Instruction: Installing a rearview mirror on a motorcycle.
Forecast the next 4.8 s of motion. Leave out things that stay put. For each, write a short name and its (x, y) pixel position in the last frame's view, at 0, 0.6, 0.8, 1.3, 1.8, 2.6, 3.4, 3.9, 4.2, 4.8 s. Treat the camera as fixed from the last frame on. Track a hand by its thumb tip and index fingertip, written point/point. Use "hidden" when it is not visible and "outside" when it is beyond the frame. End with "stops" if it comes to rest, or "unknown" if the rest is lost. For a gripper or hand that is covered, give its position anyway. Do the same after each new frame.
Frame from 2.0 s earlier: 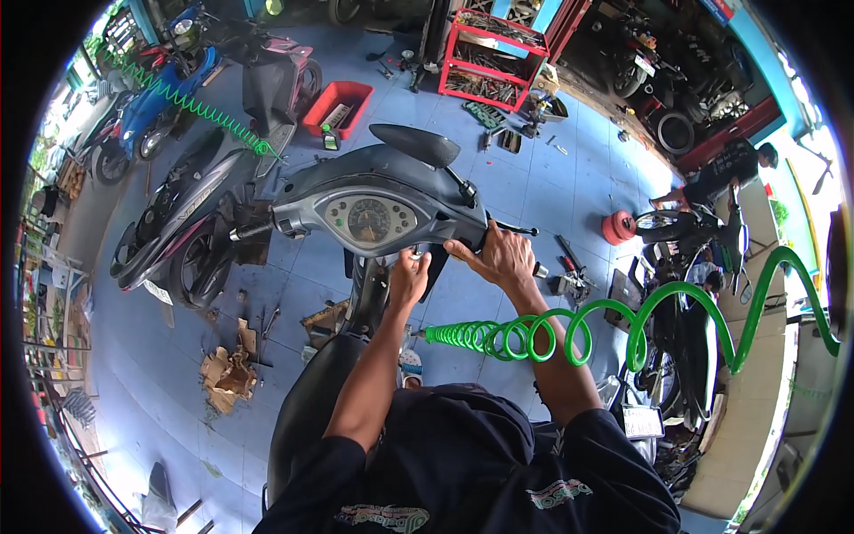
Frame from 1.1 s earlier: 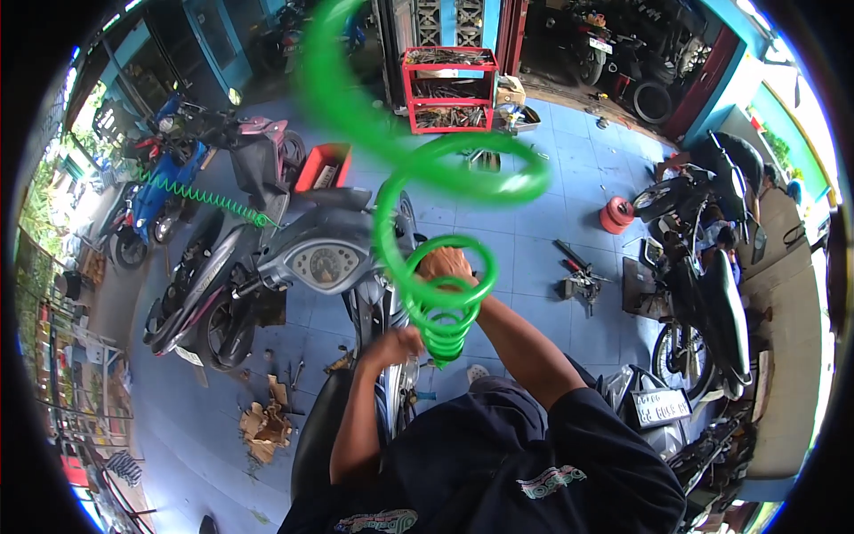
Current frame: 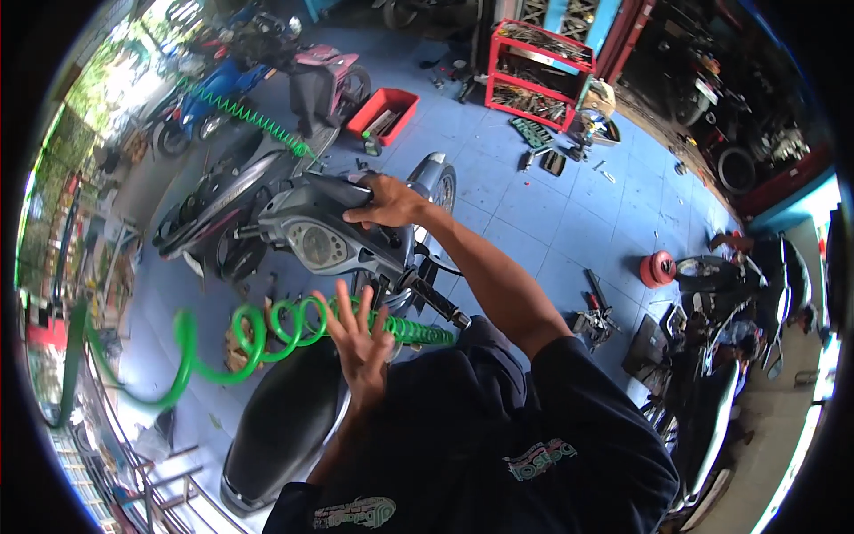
black rearview mirror: (339, 191) (349, 181) (349, 180) (397, 149) (437, 203) (316, 311) (407, 183) (434, 297) (329, 344) (321, 240)
left hand: (389, 339)/(317, 293) (421, 269)/(362, 259) (420, 268)/(363, 260) (416, 254)/(383, 238) (412, 253)/(395, 243) (379, 257)/(373, 261) (403, 254)/(390, 245) (406, 261)/(389, 247) (383, 275)/(377, 272) (367, 248)/(361, 257)
right hand: (349, 213)/(363, 196) (354, 225)/(352, 218) (358, 189)/(341, 181) (385, 171)/(387, 143) (481, 224)/(444, 202) (307, 321)/(296, 333) (387, 178)/(381, 176) (436, 317)/(424, 307) (323, 356)/(309, 355) (308, 242)/(305, 225)

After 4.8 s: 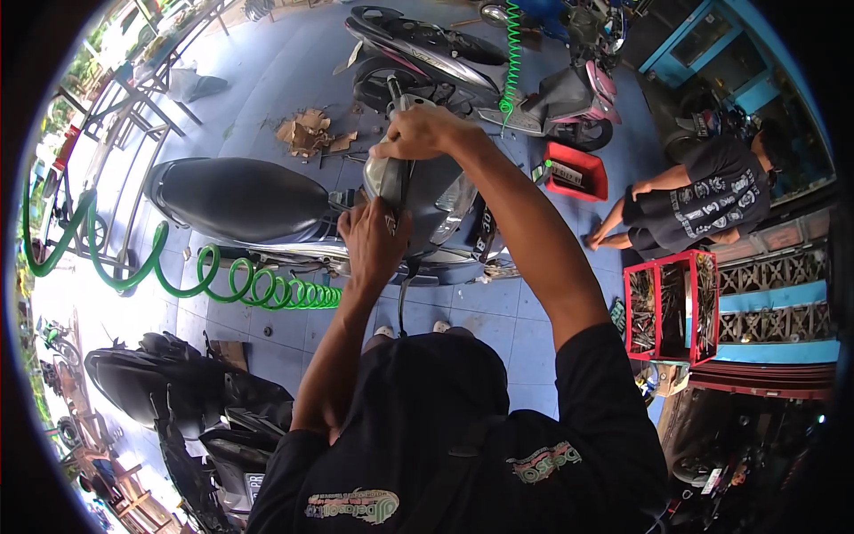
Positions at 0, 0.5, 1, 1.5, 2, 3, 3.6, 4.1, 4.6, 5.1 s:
black rearview mirror: (392, 167) (432, 186) (436, 218) (446, 279) (433, 303) (389, 293) (349, 263) (444, 164) (442, 185) (479, 223)
left hand: (406, 215)/(396, 212) (446, 204)/(414, 203) (391, 257)/(374, 223) (384, 295)/(370, 301) (404, 294)/(387, 300) (402, 305)/(396, 290) (406, 293)/(399, 290) (402, 296)/(388, 301) (421, 293)/(414, 293) (402, 295)/(396, 278)
right hand: (386, 156)/(406, 144) (419, 164)/(455, 174) (429, 232)/(440, 212) (429, 299)/(456, 267) (419, 246)/(417, 255) (401, 233)/(396, 251) (372, 270)/(354, 218) (411, 176)/(444, 170) (443, 222)/(446, 202) (423, 248)/(454, 255)

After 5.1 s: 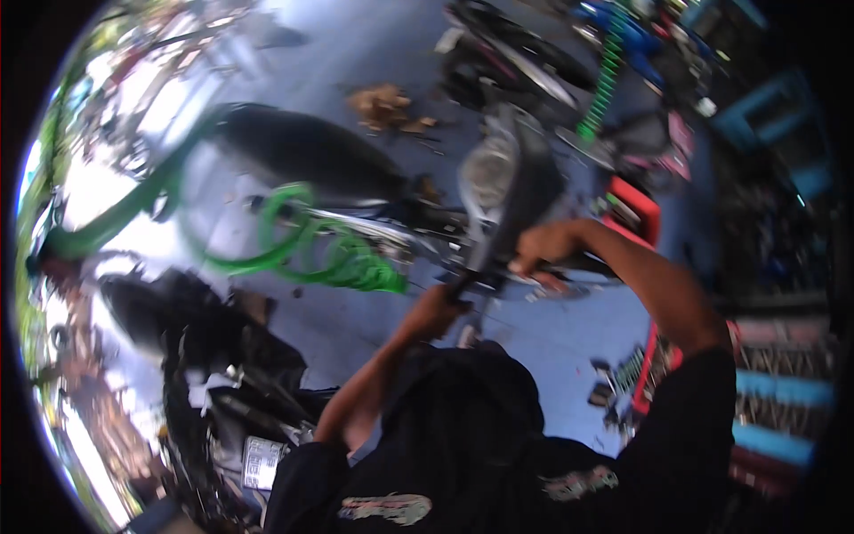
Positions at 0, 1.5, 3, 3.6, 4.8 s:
black rearview mirror: (567, 263) (478, 253) (525, 328) (467, 235) (584, 254)
left hand: (469, 307)/(467, 288) (509, 303)/(493, 319) (499, 306)/(485, 317) (502, 307)/(489, 319) (485, 314)/(468, 323)
right hand: (510, 271)/(534, 285) (503, 273)/(520, 219) (506, 303)/(527, 264) (457, 274)/(494, 227) (574, 271)/(586, 239)

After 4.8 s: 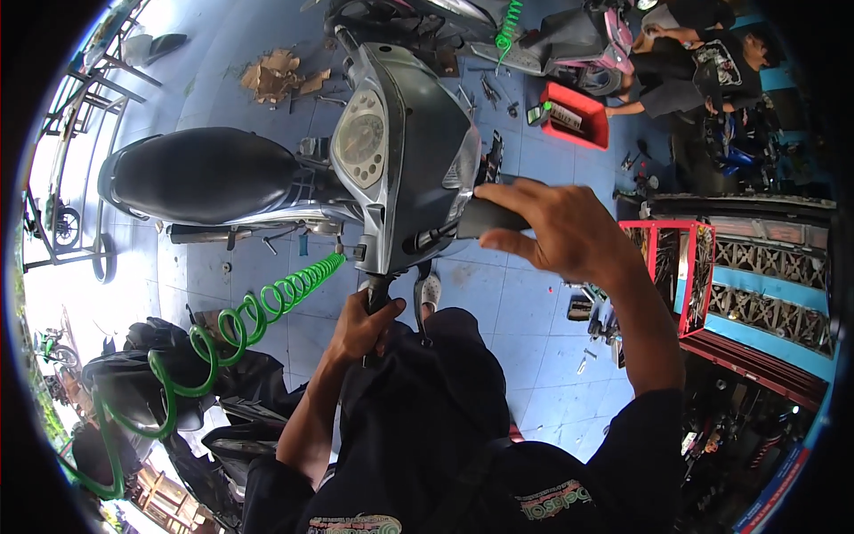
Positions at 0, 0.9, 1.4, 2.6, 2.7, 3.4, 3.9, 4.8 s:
black rearview mirror: (496, 216) (463, 262) (446, 286) (425, 329) (424, 330) (421, 321) (432, 322) (429, 327)
left hand: (403, 303)/(387, 316) (404, 315)/(395, 323) (406, 315)/(397, 323) (403, 295)/(405, 293) (403, 296)/(406, 292) (409, 285)/(400, 302) (414, 289)/(400, 307) (412, 292)/(399, 303)
right hand: (484, 248)/(498, 191) (474, 321)/(485, 259) (432, 320)/(434, 288) (387, 345)/(437, 263) (386, 343)/(438, 261) (416, 250)/(419, 224) (415, 239)/(423, 221) (410, 254)/(432, 217)

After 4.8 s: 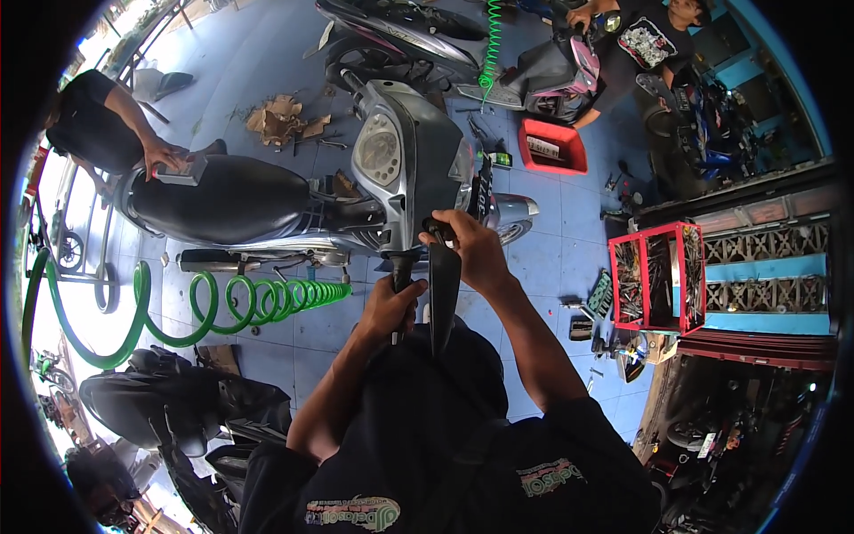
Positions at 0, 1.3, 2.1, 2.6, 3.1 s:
black rearview mirror: (443, 294) (432, 291) (513, 234) (488, 220) (488, 220)
left hand: (424, 283)/(412, 296) (420, 280)/(419, 286) (478, 247)/(485, 255) (390, 229)/(399, 206) (388, 212)/(399, 196)
right hand: (422, 242)/(438, 209) (455, 240)/(426, 260) (496, 245)/(491, 241) (483, 281)/(487, 274) (480, 327)/(483, 321)

